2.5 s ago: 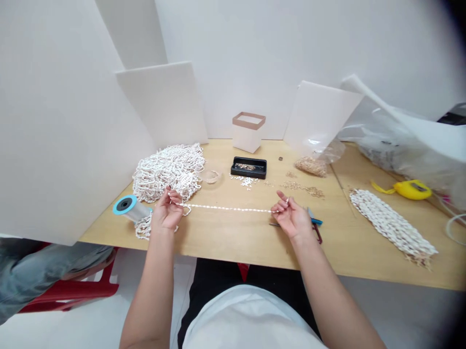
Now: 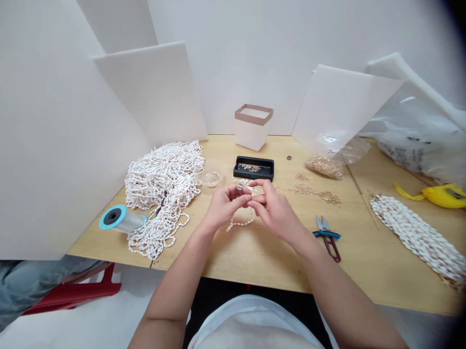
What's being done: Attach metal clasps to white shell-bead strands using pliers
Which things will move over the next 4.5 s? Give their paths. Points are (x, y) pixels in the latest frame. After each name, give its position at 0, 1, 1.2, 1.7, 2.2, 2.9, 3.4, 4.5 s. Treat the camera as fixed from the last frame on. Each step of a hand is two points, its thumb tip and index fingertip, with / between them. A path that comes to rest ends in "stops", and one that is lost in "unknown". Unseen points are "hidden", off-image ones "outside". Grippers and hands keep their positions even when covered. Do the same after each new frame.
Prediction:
left hand: (256, 197)/(251, 197) (253, 194)/(247, 194) (248, 192)/(244, 193) (246, 191)/(242, 191) (252, 194)/(246, 192) (250, 193)/(245, 193) (246, 192)/(242, 193) (246, 190)/(243, 195)
right hand: (250, 202)/(250, 188) (252, 200)/(250, 202) (253, 200)/(250, 202) (252, 195)/(255, 196) (252, 197)/(250, 200) stops

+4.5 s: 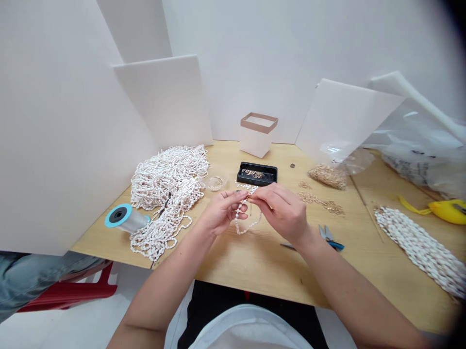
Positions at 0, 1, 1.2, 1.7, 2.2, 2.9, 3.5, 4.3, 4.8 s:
white shell-bead strand with gold clasp: (245, 223) (246, 220) (246, 222) (246, 220) (245, 219) (245, 225) (251, 234) (246, 229) (250, 225)
left hand: (251, 194)/(247, 199) (252, 200)/(247, 194) (253, 201)/(249, 196) (253, 201)/(247, 197) (250, 200)/(245, 198) (247, 197)/(241, 193) (251, 206)/(247, 198) (247, 207)/(245, 197) (257, 206)/(254, 204)
right hand: (256, 199)/(251, 203) (257, 200)/(256, 204) (257, 200)/(254, 204) (257, 202)/(254, 207) (257, 205)/(250, 206) (254, 202)/(259, 195) (255, 211)/(255, 201) (262, 207)/(256, 195) (259, 203)/(254, 191)

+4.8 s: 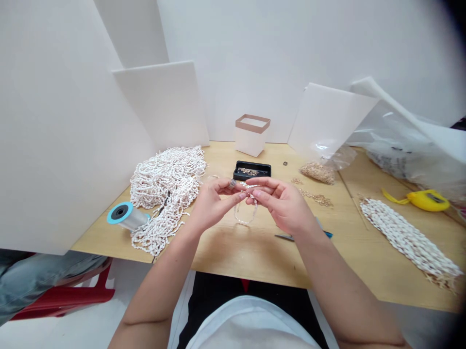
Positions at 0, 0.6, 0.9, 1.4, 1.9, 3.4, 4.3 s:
white shell-bead strand with gold clasp: (245, 212) (245, 197) (239, 195) (239, 223) (241, 222) (243, 217) (245, 222)
left hand: (250, 195)/(248, 194) (249, 181)/(244, 184) (250, 173)/(244, 175) (236, 181)/(234, 182) (239, 198)/(240, 198) (264, 248)/(266, 245) (266, 265)/(257, 255)
right hand: (252, 192)/(248, 183) (246, 200)/(247, 192) (241, 213)/(242, 204) (247, 254)/(249, 241) (244, 255)/(245, 256) (233, 200)/(233, 196) (235, 201)/(235, 195)

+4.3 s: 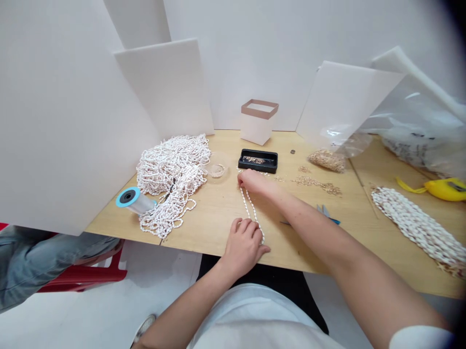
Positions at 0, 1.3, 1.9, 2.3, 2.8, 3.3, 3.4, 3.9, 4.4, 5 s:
white shell-bead strand with gold clasp: (250, 208) (243, 210) stops
left hand: (270, 249)/(261, 239) (247, 243)/(248, 245) (243, 246)/(244, 249) (244, 248)/(244, 244) (244, 248)/(241, 247) (239, 244)/(239, 246) (239, 244)/(240, 246) (241, 243)/(240, 247) stops

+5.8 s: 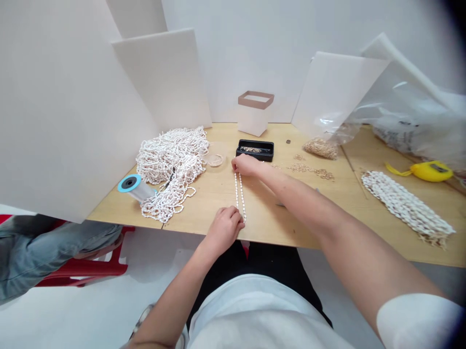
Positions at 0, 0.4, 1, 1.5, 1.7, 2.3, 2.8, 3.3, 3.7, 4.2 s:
right hand: (233, 173)/(234, 168) (234, 174)/(234, 169) (233, 173)/(234, 168) (247, 222)/(247, 224) (246, 222)/(245, 224) (244, 185)/(243, 183) (234, 174)/(235, 168) stops

